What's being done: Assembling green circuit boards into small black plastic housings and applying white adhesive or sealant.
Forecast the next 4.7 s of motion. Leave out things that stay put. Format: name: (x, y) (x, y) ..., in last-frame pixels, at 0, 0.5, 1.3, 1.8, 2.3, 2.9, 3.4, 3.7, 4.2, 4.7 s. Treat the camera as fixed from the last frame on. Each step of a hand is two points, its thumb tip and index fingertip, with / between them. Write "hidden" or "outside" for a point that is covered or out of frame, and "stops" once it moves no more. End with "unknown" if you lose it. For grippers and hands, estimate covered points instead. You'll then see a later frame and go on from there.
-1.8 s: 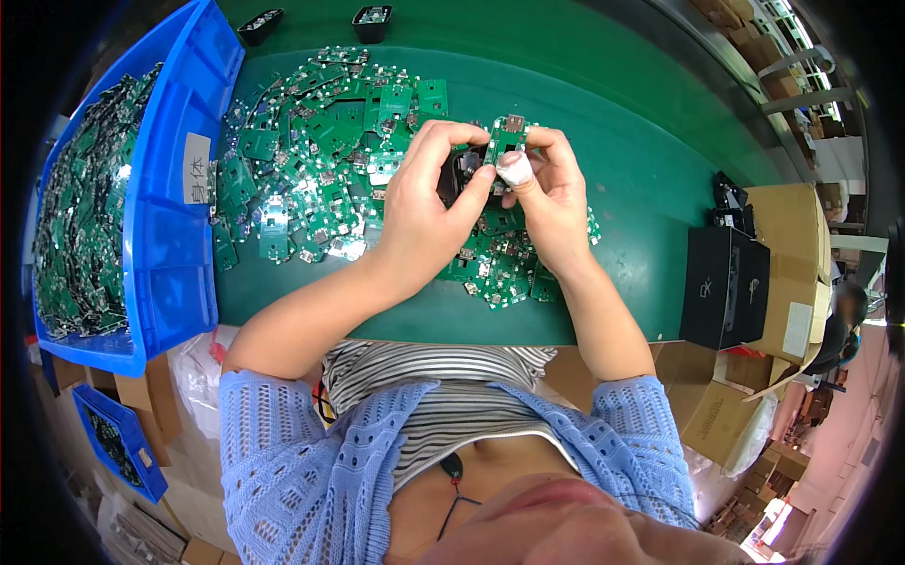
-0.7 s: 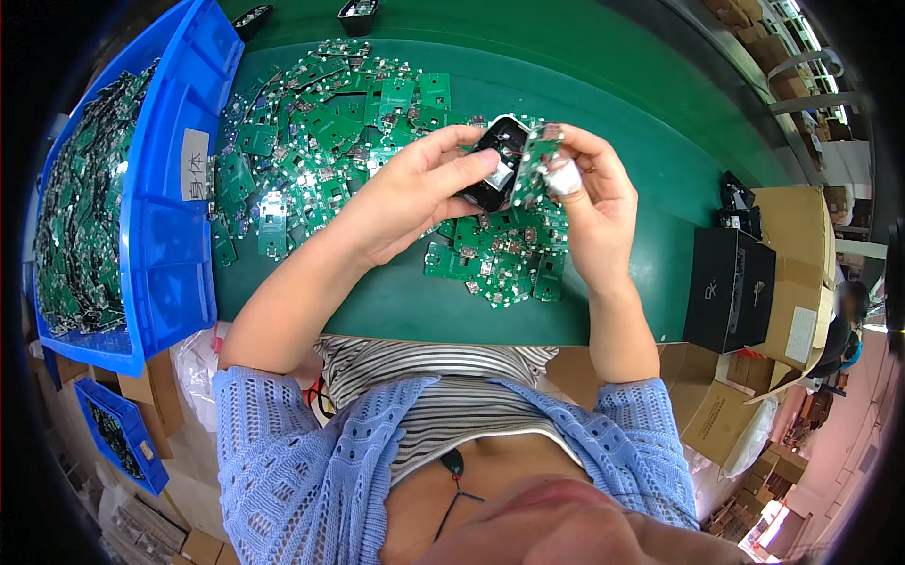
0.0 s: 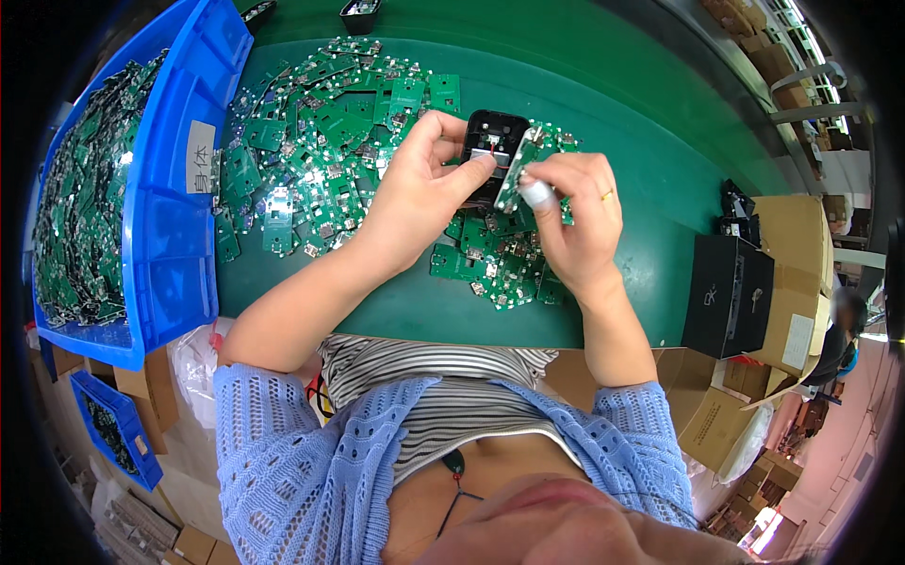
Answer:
black plastic housing: (491, 155) (505, 160) (498, 166) (544, 101) (511, 64) (470, 25) stops
green circuit board: (518, 169) (530, 164) (502, 165) (540, 98) (508, 56) (472, 15) stops
black plastic housing: hidden hidden hidden hidden (739, 220) (522, 42) (515, 39) (525, 127) (496, 143) (473, 140)
left hand: (493, 157)/(488, 138) (512, 167)/(503, 141) (492, 161)/(490, 129) (542, 82)/(531, 68) (515, 12)/outside (543, 158)/(551, 137) (463, 115)/(471, 97) (513, 149)/(513, 133) (488, 134)/(488, 128) (467, 125)/(473, 128)
right hand: (528, 186)/(533, 172) (540, 179)/(544, 167) (508, 194)/(516, 135) (622, 149)/(631, 117) (741, 214)/(742, 213) (593, 100)/(606, 74) (491, 67)/(527, 3) (528, 171)/(575, 71) (536, 170)/(528, 143) (549, 176)/(546, 163)

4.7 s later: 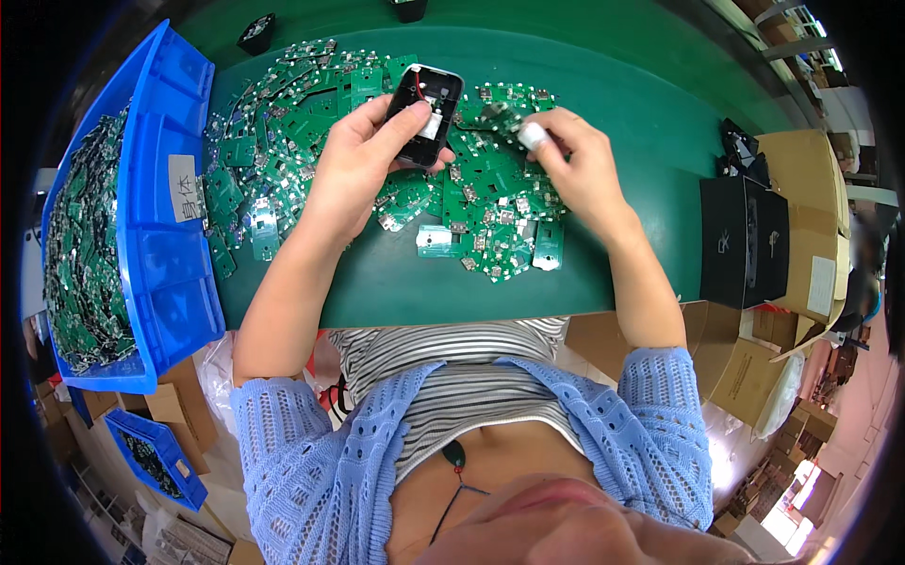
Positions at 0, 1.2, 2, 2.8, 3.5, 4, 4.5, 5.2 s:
black plastic housing: (423, 114) (449, 150) (441, 127) (447, 136) (439, 146) (445, 131) (457, 127) (450, 152)
green circuit board: (503, 123) (470, 131) (474, 115) (474, 140) (475, 144) (472, 135) (475, 132) (472, 161)
left hand: (425, 101)/(436, 103) (468, 142)/(463, 117) (476, 148)/(480, 129) (465, 155)/(457, 107) (467, 164)/(461, 108) (467, 153)/(451, 98) (464, 144)/(450, 94) (469, 149)/(482, 125)
right hand: (528, 137)/(524, 125) (498, 150)/(505, 111) (504, 158)/(502, 140) (504, 159)/(506, 144) (500, 171)/(497, 154) (499, 155)/(524, 101) (486, 149)/(502, 112) (493, 183)/(485, 165)

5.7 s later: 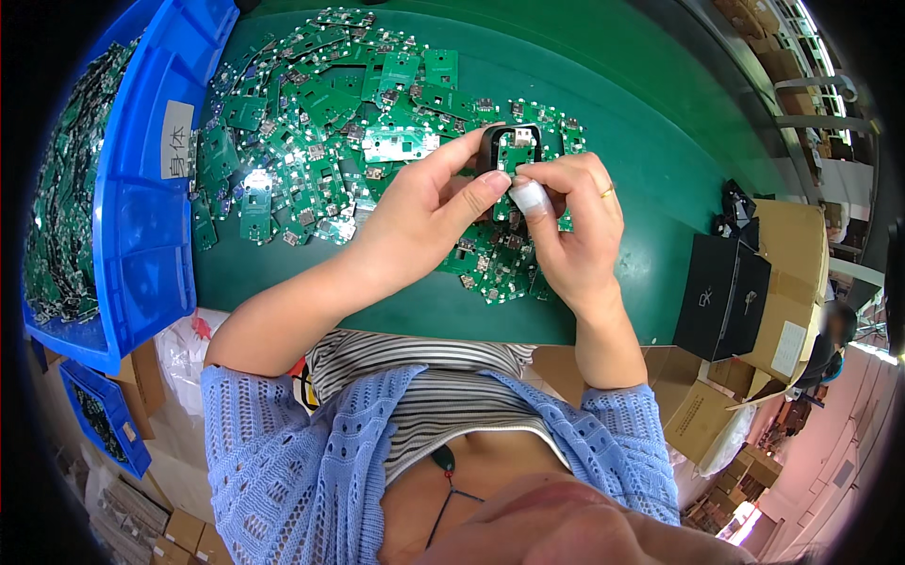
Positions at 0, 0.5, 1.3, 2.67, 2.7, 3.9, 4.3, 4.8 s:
black plastic housing: (509, 162) (491, 159) (446, 161) outside stops
green circuit board: (518, 167) (489, 156) (433, 155) outside stops
black plastic housing: hidden hidden hidden (571, 149) (559, 158) (469, 168) (479, 162) (465, 153)
green circuit board: hidden hidden hidden hidden hidden (563, 140) (531, 156) (557, 156)
left hand: (507, 176)/(511, 141) (491, 162)/(494, 119) (488, 166)/(506, 119) (595, 172)/(586, 124) (581, 166)/(574, 129) (468, 147)/(485, 140) (475, 148)/(490, 137) (467, 135)/(476, 136)
right hand: (520, 192)/(529, 175) (519, 191)/(536, 133) (498, 180)/(507, 130) (591, 188)/(600, 164) (592, 185)/(602, 156) (573, 140)/(569, 111) (533, 145)/(527, 121) (574, 171)/(581, 138)

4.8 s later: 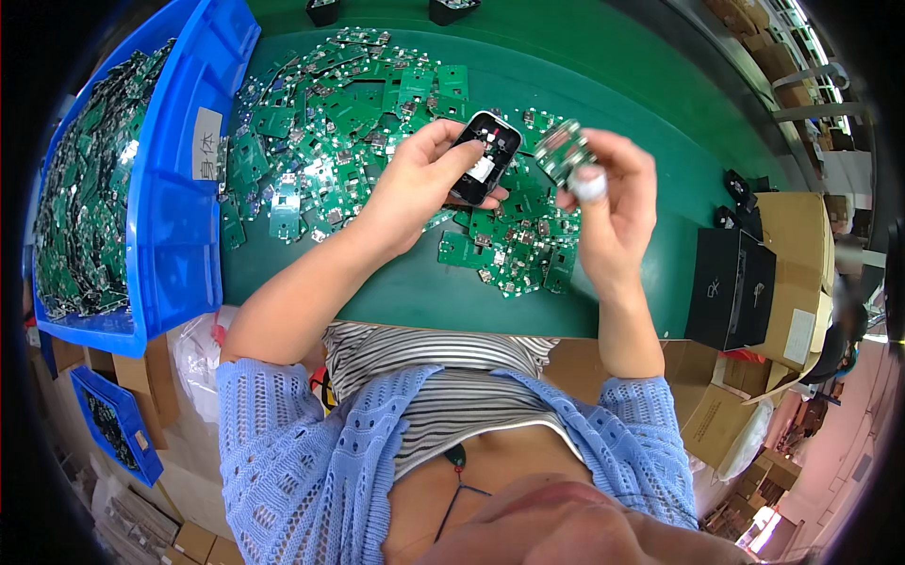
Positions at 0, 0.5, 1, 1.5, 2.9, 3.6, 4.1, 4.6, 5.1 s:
black plastic housing: (482, 157) (489, 184) (484, 179) (471, 157) (489, 161) (494, 177) (488, 155) (488, 156) (493, 148)
green circuit board: (564, 154) (510, 152) (508, 146) (503, 139) (517, 160) (522, 166) (511, 160) (513, 164) (517, 148)
left hand: (483, 140)/(491, 142) (492, 157)/(505, 146) (503, 160)/(504, 146) (503, 158)/(514, 144) (507, 175)/(501, 135) (507, 183)/(514, 145) (498, 157)/(491, 126) (503, 167)/(497, 132) (499, 162)/(500, 117)
right hand: (580, 166)/(584, 136) (532, 174)/(565, 133) (529, 168)/(542, 144) (530, 171)/(532, 154) (539, 183)/(535, 170) (543, 192)/(535, 184) (627, 139)/(556, 125) (626, 143)/(569, 148) (531, 177)/(550, 134)

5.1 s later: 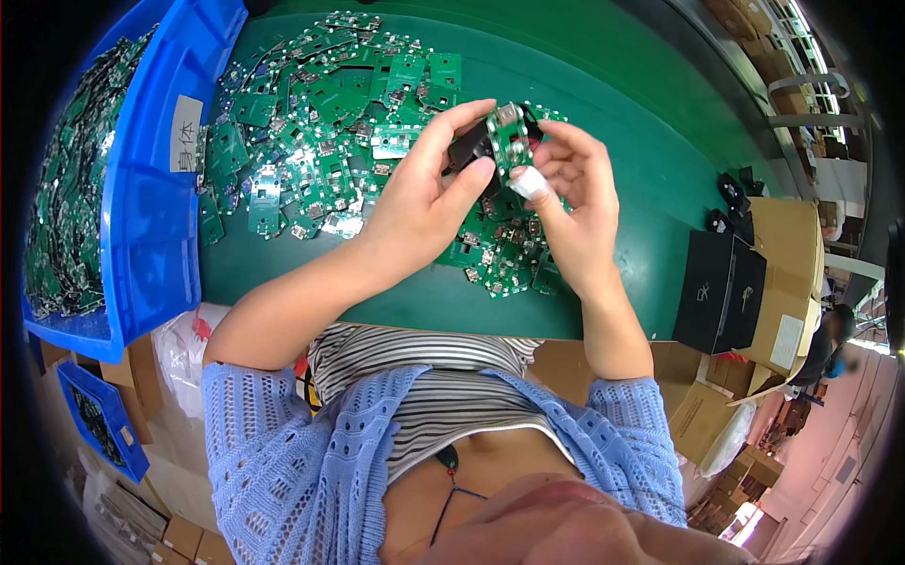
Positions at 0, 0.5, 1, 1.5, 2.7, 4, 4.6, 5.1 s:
black plastic housing: (484, 143) (496, 179) (488, 164) (487, 171) (496, 165) (494, 168) (495, 164) outside
green circuit board: (509, 143) (499, 188) (475, 205) (487, 205) (508, 165) (506, 164) (500, 159) outside
left hand: (490, 157)/(493, 109) (492, 173)/(498, 149) (491, 172)/(488, 142) (496, 175)/(491, 153) (498, 179)/(498, 144) (492, 185)/(493, 129) (492, 178)/(496, 127) outside
right hand: (523, 174)/(545, 130) (532, 198)/(552, 159) (509, 232)/(490, 199) (517, 225)/(507, 211) (517, 197)/(513, 179) (510, 168)/(508, 141) (499, 163)/(507, 139) (686, 137)/(688, 118)

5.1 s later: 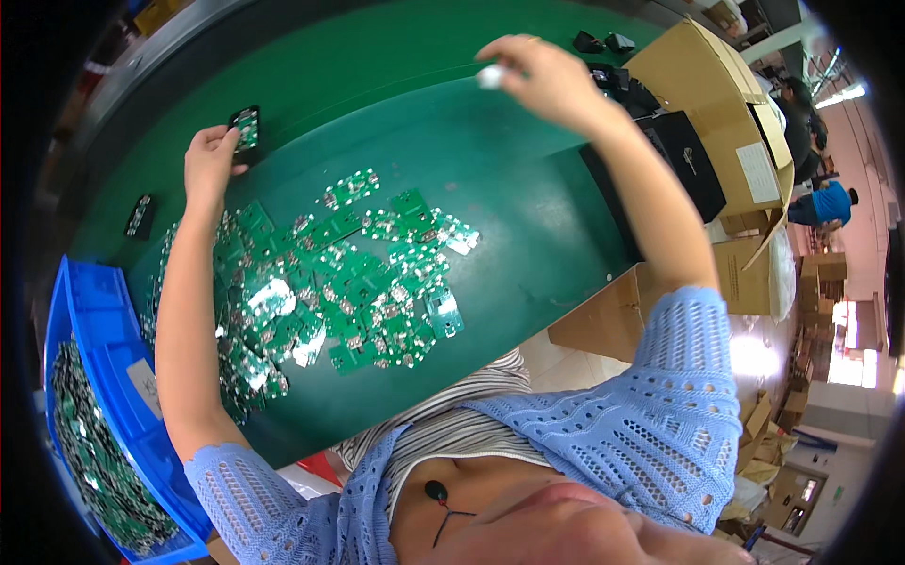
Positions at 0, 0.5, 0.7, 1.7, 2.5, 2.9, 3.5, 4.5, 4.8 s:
black plastic housing: (245, 130) (223, 147) stops
green circuit board: (245, 130) (220, 141) (220, 141) (220, 141) (220, 141) (220, 141) (220, 141) (220, 141) hidden
black plastic housing: hidden hidden (581, 56) (356, 190) (257, 255) (297, 266) (315, 274) (298, 294) (295, 285)
green circuit board: hidden hidden hidden hidden hidden (373, 222) (308, 251) (322, 277) (309, 268)
left hand: (237, 129)/(230, 129) (210, 145)/(197, 124) (232, 155)/(230, 130) (348, 204)/(359, 173) (234, 262)/(260, 235) (291, 268)/(292, 249) (308, 271)/(303, 251) (310, 283)/(296, 250) (319, 283)/(307, 272)
right hand: (503, 75)/(493, 55) (590, 45)/(585, 22) (575, 37)/(580, 33) (404, 247)/(380, 230) (398, 253)/(365, 233) (410, 219)/(382, 205) (334, 242)/(328, 192) (340, 252)/(329, 243) (350, 269)/(329, 262)

